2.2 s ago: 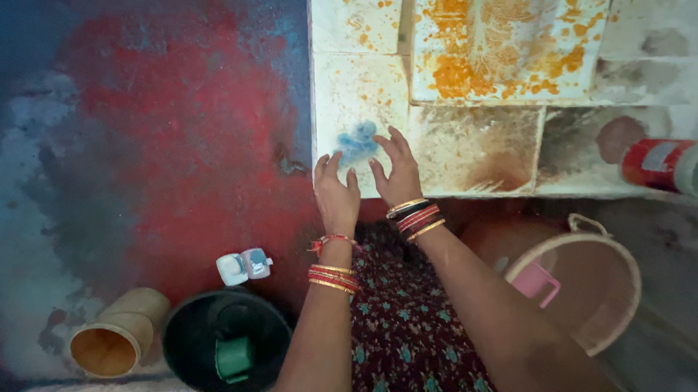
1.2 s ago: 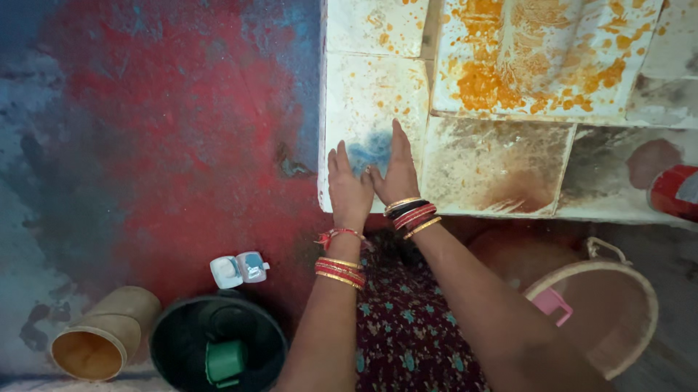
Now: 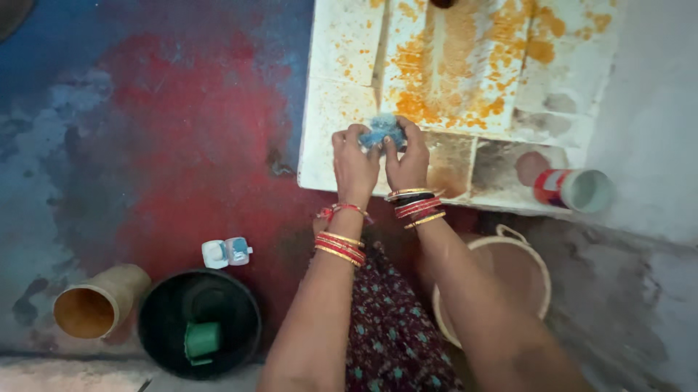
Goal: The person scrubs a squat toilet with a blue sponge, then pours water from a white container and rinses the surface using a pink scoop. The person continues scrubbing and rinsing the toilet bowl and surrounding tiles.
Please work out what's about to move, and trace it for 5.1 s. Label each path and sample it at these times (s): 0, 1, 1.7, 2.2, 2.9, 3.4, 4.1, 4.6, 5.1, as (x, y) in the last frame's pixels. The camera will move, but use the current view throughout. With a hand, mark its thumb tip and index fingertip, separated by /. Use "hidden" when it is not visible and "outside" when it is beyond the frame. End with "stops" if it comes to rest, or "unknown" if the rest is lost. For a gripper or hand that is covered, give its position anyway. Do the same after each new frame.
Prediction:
blue scrubbing sponge: (383, 132) (459, 151) (500, 116) (510, 85) (434, 80) (414, 103) (432, 126) (393, 133) (379, 123)
left hand: (376, 147)/(364, 129) (444, 161)/(435, 152) (501, 124)/(489, 107) (495, 101)/(491, 91) (425, 84)/(422, 79) (374, 120)/(365, 103) (370, 142)/(338, 104) (372, 153)/(340, 108) (373, 155)/(338, 110)
right hand: (387, 140)/(397, 119) (468, 162)/(489, 134) (521, 133)/(537, 107) (509, 94)/(542, 56) (428, 93)/(443, 77) (412, 109)/(419, 101) (432, 130)/(433, 124) (398, 146)/(401, 133) (378, 138)/(380, 128)

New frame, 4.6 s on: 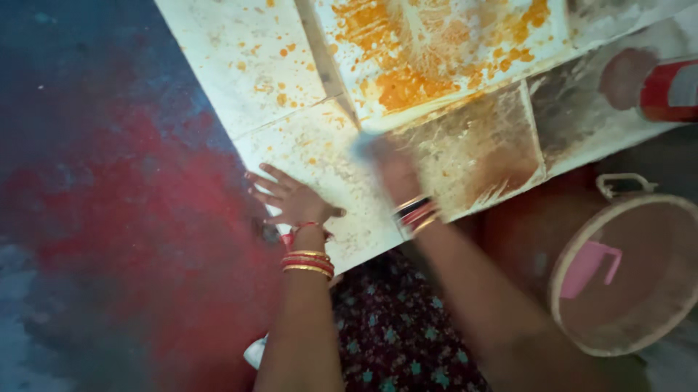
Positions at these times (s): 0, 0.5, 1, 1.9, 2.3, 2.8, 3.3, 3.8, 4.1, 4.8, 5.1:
blue scrubbing sponge: (365, 147) (335, 140) (418, 104) (428, 94) (337, 123) (395, 96) (442, 126) (445, 129) (371, 186) (372, 190) (472, 162)
left hand: (348, 204)/(260, 167) (352, 206)/(261, 171) (346, 207)/(256, 170) (341, 209)/(253, 171) (341, 209)/(253, 170) (337, 216)/(251, 173) (328, 233)/(282, 185) (327, 235)/(295, 189) (350, 244)/(309, 205) (342, 246)/(318, 212) (349, 254)/(318, 221)
right hand: (382, 161)/(377, 141) (347, 162)/(342, 144) (421, 128)/(415, 100) (425, 125)/(424, 94) (348, 135)/(342, 118) (396, 123)/(401, 99) (445, 142)/(445, 120) (458, 155)/(455, 134) (386, 199)/(380, 183) (384, 214)/(376, 195) (468, 175)/(479, 170)

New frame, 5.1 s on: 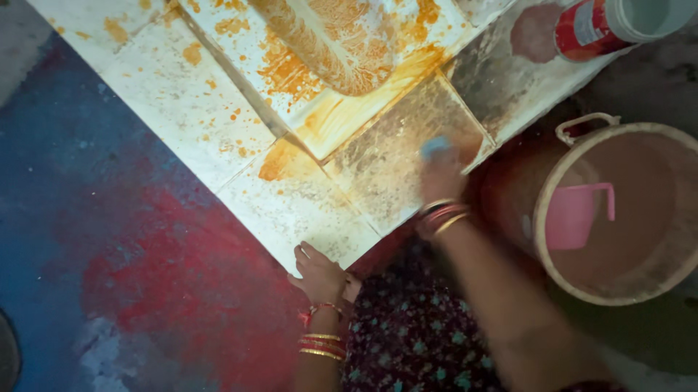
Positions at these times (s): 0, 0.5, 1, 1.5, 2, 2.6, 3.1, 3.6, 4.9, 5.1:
blue scrubbing sponge: (435, 148) (436, 103) (427, 92) (412, 112) (423, 146) (469, 95) (469, 95) (469, 95) (469, 95) (453, 90)
white plastic container with red label: (622, 20) (622, 20) (622, 20) (622, 20) (622, 20) (643, 38) (558, 173) (355, 225) (315, 225) (261, 207)
left hand: (335, 265)/(300, 243) (361, 245)/(326, 223) (388, 224)/(369, 193) (390, 222)/(375, 189) (396, 224)/(375, 187) (393, 229)/(379, 192) (413, 217)/(399, 204) (329, 185)/(322, 190) (284, 226)/(285, 212) (228, 211)/(227, 198)
right hand: (428, 163)/(440, 154) (428, 133)/(429, 107) (444, 95)/(441, 68) (445, 113)/(441, 101) (455, 129)/(453, 113) (633, 76)/(650, 61) (605, 195)/(596, 187) (410, 250)/(391, 252) (390, 196)/(374, 182) (454, 105)/(442, 83)

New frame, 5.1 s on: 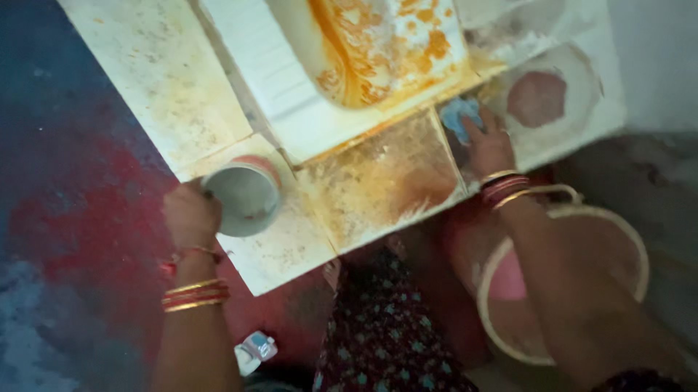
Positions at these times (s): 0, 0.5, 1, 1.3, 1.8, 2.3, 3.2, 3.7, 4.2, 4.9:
blue scrubbing sponge: (462, 117) (275, 85) (263, 50) (258, 54) outside (242, 52) (252, 37) outside outside outside
white plastic container with red label: (243, 196) (245, 160) stops
left hand: (206, 196)/(207, 181) (172, 134)/(174, 105) (212, 100)/(118, 59) (210, 91)/(116, 49) (175, 72)/(82, 4) (217, 87)/(131, 44) (238, 23)/outside (240, 14)/outside (232, 12)/outside (227, 3)/outside
right hand: (466, 139)/(461, 115) (281, 83)/(263, 62) (245, 39)/(227, 30) (228, 11)/(210, 1) outside outside outside outside outside outside

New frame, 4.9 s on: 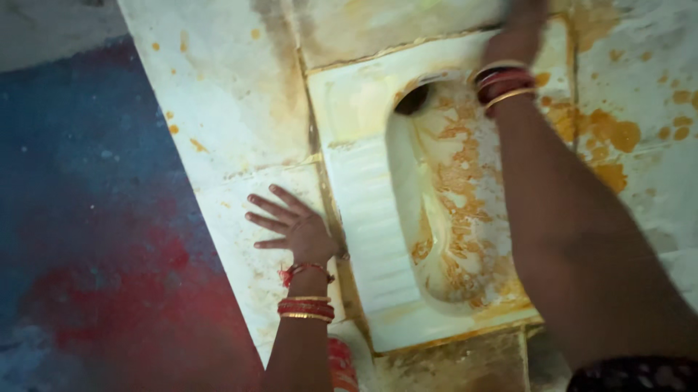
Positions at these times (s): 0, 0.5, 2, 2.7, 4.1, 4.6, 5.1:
blue scrubbing sponge: (510, 9) (420, 59) (567, 191) (481, 111) (551, 324) (539, 314) (500, 303)
left hand: (344, 241)/(266, 189) (330, 239)/(269, 198) (360, 260)/(276, 202) (357, 266)/(269, 213) (343, 266)/(262, 212) (346, 268)/(264, 211) (346, 276)/(263, 222)
right hand: (447, 41)/outside (416, 97)/(419, 68) (579, 208)/(570, 208) (494, 130)/(485, 119) (558, 339)/(559, 321) (546, 328)/(551, 309) (527, 328)/(510, 306)

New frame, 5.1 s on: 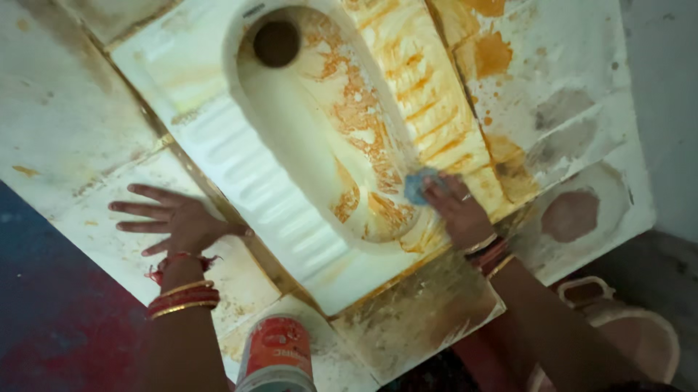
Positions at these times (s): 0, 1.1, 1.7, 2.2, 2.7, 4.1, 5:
blue scrubbing sponge: (421, 186) (416, 120) (382, 258) (376, 281) (391, 210) (350, 123) (369, 208)
left hand: (252, 217)/(132, 193) (335, 256)/(288, 172) (345, 293)/(298, 249) (402, 308)/(402, 280) (384, 323)/(372, 289) (365, 283)/(359, 246) (373, 287)/(371, 250)
right hand: (453, 200)/(429, 185) (439, 164)/(423, 129) (406, 278)/(387, 254) (414, 297)/(406, 276) (395, 229)/(391, 224) (346, 159)/(340, 139) (376, 214)/(360, 209)

